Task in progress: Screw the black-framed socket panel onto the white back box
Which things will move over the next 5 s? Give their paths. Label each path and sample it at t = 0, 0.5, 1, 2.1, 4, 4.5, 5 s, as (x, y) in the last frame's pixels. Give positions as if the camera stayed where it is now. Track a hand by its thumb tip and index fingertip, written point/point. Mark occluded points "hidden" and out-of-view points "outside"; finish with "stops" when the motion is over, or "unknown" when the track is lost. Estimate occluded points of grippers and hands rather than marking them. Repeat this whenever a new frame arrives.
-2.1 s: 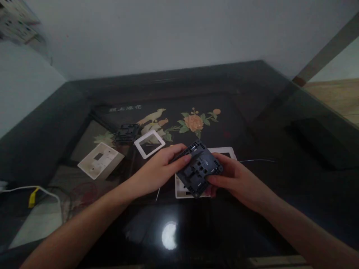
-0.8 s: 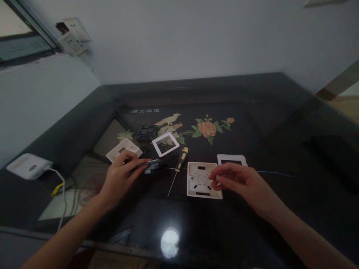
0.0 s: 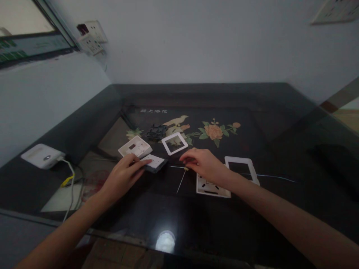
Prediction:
white back box: (212, 185) (212, 185) (212, 185) (212, 185) (189, 174) (184, 169) (182, 169)
white square cover frame: (242, 170) (242, 170) (242, 170) (240, 171) (190, 136) hidden hidden
yellow and black screwdriver: (186, 170) (186, 170) (186, 170) (186, 170) (185, 155) (183, 151) (183, 149)
left hand: (142, 168)/(151, 161) (148, 163)/(155, 160) (169, 152)/(173, 152) (199, 175)/(202, 159) (187, 191)/(193, 166) (183, 181)/(189, 165) (181, 182)/(192, 168)
right hand: (186, 165)/(179, 162) (172, 162)/(170, 154) unknown

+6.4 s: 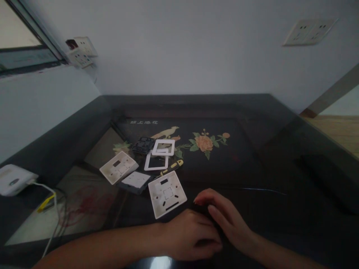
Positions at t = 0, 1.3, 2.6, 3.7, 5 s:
left hand: (220, 247)/(219, 252) (214, 241)/(199, 243) (213, 239)/(206, 251) (213, 240)/(208, 251) (212, 235)/(204, 247)
right hand: (207, 205)/(196, 203) (207, 200)/(217, 220) (200, 208)/(212, 224) stops

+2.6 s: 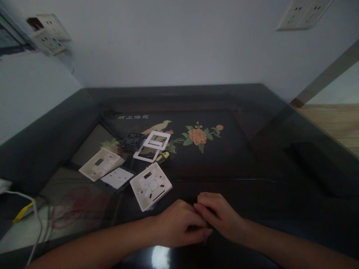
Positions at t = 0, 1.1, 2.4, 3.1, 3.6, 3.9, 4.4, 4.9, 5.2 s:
left hand: (208, 233)/(202, 245) (208, 234)/(203, 244) (207, 229)/(200, 240) (207, 231)/(199, 241) (207, 231)/(200, 241) (208, 231)/(200, 241) (207, 231)/(199, 241) (207, 230)/(199, 241) (208, 230)/(209, 238)

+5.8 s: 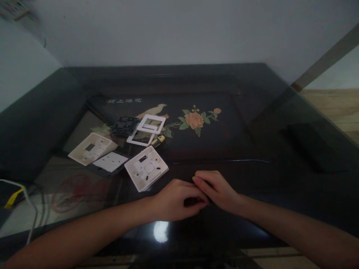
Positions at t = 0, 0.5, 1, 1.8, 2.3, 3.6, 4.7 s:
left hand: (202, 205)/(209, 208) (198, 190)/(203, 195) (198, 187)/(202, 193) (198, 188)/(202, 194) (198, 185)/(201, 191) (196, 184)/(200, 191) (194, 195)/(192, 196)
right hand: (192, 178)/(205, 192) (207, 181)/(204, 185) (210, 183)/(204, 187) (208, 185)/(205, 191) (211, 183)/(205, 188) (208, 185)/(205, 190) (211, 181)/(206, 184)

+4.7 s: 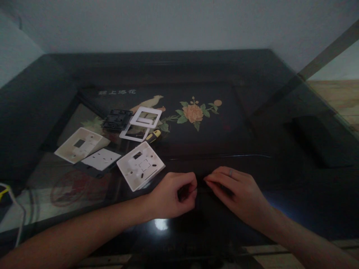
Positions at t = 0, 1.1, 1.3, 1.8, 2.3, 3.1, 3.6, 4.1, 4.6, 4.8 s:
black-framed socket panel with white face: (100, 161) (100, 161) (100, 161) (100, 161) (122, 164) (171, 178) (175, 183) stops
white back box: (141, 166) (141, 166) (141, 166) (145, 165) (162, 169) (217, 183) (226, 187) (223, 187) stops
white back box: (81, 145) (81, 145) (81, 145) (90, 147) (110, 151) (160, 151) (164, 150) (157, 147) stops
white square cover frame: (146, 117) (146, 117) (146, 117) (145, 117) (157, 120) (205, 128) (210, 128) (208, 126) stops
white square cover frame: (136, 131) (136, 131) (136, 131) (130, 129) (145, 129) (190, 137) (196, 139) (203, 135) stops
black socket module: (118, 120) (118, 120) (118, 120) (120, 121) (132, 121) (176, 121) stops
yellow and black screwdriver: (150, 137) (150, 137) (150, 137) hidden hidden (195, 164) (199, 166) stops
left hand: (192, 194)/(189, 195) (84, 120)/(94, 114) (92, 128)/(100, 118) (109, 132)/(115, 117) (123, 133)/(127, 119) (176, 134)/(176, 119) (174, 134)/(177, 123) (160, 167)/(156, 179) (175, 181)/(177, 155) (175, 184)/(178, 159)
right hand: (210, 180)/(204, 182) (178, 170)/(168, 160) (145, 156)/(139, 142) (129, 144)/(128, 133) (146, 148)/(145, 137) (196, 153)/(190, 146) (214, 146)/(205, 139) (219, 148)/(210, 145) (207, 178)/(198, 165) (208, 174)/(199, 165)

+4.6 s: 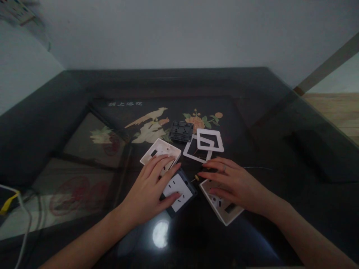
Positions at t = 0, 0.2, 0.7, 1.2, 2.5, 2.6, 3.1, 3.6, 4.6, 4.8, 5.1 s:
black-framed socket panel with white face: (177, 193) (178, 196) (185, 218) (188, 220) (186, 219) (186, 219) (184, 214) (183, 210) (168, 191) (170, 192) (181, 203)
white back box: (223, 200) (223, 200) (224, 197) (225, 196) (226, 195) (226, 196) (221, 200) (212, 216) (194, 210) stops
yellow and black screwdriver: (198, 177) (198, 177) (208, 171) (213, 166) stops
left hand: (177, 191)/(180, 165) (177, 195)/(180, 170) (187, 216)/(193, 192) (189, 218)/(194, 190) (183, 213)/(187, 199) (183, 212)/(187, 199) (182, 203)/(184, 194) (182, 198)/(182, 188) (167, 177)/(171, 162) (168, 178)/(172, 164) (181, 191)/(178, 178)
right hand: (209, 189)/(199, 176) (209, 185)/(201, 176) (215, 175)/(208, 167) (219, 165)/(215, 158) (221, 175)/(215, 169) (221, 175)/(217, 171) (218, 176)/(221, 180) (209, 186)/(210, 192) (215, 176)/(211, 181) (216, 176)/(210, 178) (204, 247)/(195, 193)

